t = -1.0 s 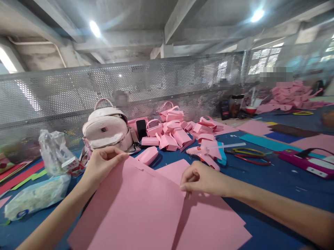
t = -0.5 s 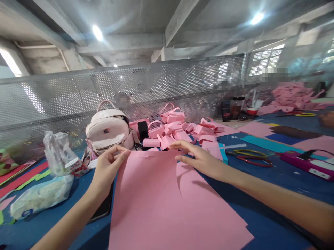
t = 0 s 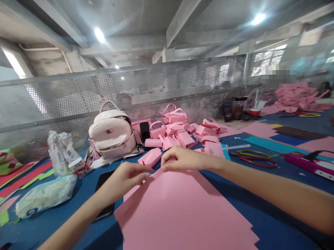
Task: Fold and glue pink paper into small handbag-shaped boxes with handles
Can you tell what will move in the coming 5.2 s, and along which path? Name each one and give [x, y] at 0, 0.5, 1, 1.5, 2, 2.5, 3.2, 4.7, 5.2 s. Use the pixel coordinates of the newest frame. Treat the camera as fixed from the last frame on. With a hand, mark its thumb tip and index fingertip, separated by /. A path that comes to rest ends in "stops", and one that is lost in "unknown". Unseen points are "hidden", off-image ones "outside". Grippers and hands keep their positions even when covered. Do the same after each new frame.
pink paper sheet: [180, 215] [181, 210] [188, 202] [184, 209] [182, 212] [181, 208] [183, 206] [189, 197] [184, 185]
left hand: [151, 175]/[153, 178] [153, 170]/[137, 183] [145, 168]/[141, 180] [156, 181]/[148, 193] [157, 178]/[143, 189] [158, 179]/[141, 190] [157, 177]/[143, 187] [140, 177]/[139, 191] [160, 153]/[168, 156]
right hand: [162, 170]/[166, 174] [164, 159]/[167, 161] [187, 149]/[193, 152] [167, 161]/[169, 164] [154, 172]/[155, 176] [174, 157]/[174, 160] [175, 164]/[172, 168] [198, 153]/[205, 160] [202, 225]/[206, 234]

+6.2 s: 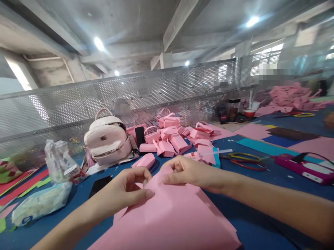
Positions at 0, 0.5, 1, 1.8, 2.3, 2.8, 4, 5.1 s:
pink paper sheet: [167, 219] [180, 218] [169, 225] [163, 214] [162, 204] [160, 204] [160, 208] [163, 206]
left hand: [158, 192]/[149, 188] [129, 216]/[118, 209] [150, 195]/[147, 198] [145, 187]/[147, 190] [136, 188]/[142, 193] [124, 205]/[131, 201] [141, 219]/[145, 208] [137, 207]/[151, 192]
right hand: [160, 183]/[175, 182] [183, 175]/[187, 176] [173, 189]/[168, 189] [155, 183]/[155, 185] [154, 181]/[152, 188] [156, 182]/[154, 188] [137, 202]/[132, 195] [162, 189]/[162, 186]

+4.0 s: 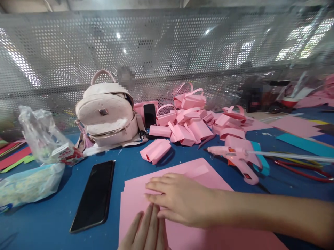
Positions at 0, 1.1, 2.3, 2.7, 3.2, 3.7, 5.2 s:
pink paper sheet: [190, 226] [193, 221] [215, 233] outside outside outside [213, 215]
left hand: [161, 237]/[164, 215] [154, 217]/[173, 197] [162, 198]/[168, 190] [196, 200]/[187, 192] [197, 197]/[184, 202] [181, 198]/[182, 208] [175, 190]/[161, 201]
right hand: [155, 213]/[147, 198] [187, 192]/[186, 188] [217, 168]/[208, 165] [198, 181]/[189, 172] [192, 195]/[199, 202] [188, 200]/[193, 206] [185, 186]/[193, 194]

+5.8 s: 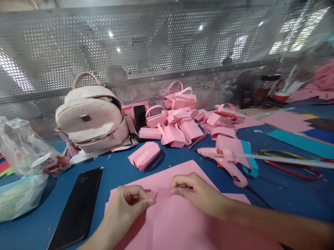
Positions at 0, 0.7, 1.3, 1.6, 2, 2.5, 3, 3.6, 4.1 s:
pink paper sheet: [193, 229] [190, 217] [189, 214] stops
left hand: [155, 198]/[145, 209] [146, 189]/[139, 199] [144, 192]/[139, 206] [143, 194]/[142, 207] [143, 196]/[143, 207] [142, 196]/[140, 209] [143, 191]/[140, 203] [144, 190]/[141, 201] [144, 195]/[143, 203]
right hand: [169, 189]/[177, 200] [178, 242]/[157, 192] [177, 241]/[155, 192] [178, 245]/[155, 191] [179, 247]/[156, 193] [178, 245]/[156, 193] [176, 233]/[158, 187] [175, 238]/[155, 193] [176, 235]/[154, 191]

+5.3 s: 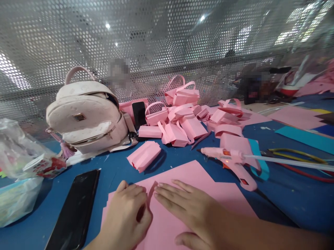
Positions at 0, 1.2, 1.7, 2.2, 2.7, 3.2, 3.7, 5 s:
left hand: [142, 206]/[142, 216] [144, 200]/[142, 214] [143, 197]/[141, 210] [141, 199]/[139, 212] [140, 187]/[134, 208] [137, 186]/[128, 207] [138, 189]/[145, 191] [136, 217]/[147, 209]
right hand: [179, 244]/[155, 196] [178, 242]/[154, 196] outside/[154, 199] outside/[152, 203] outside/[152, 202] [179, 246]/[156, 197] [181, 247]/[156, 198] [183, 242]/[154, 196]

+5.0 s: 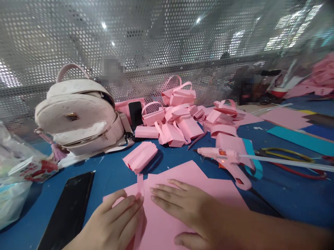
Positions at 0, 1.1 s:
left hand: [131, 221]/[143, 211] [132, 232]/[145, 221]

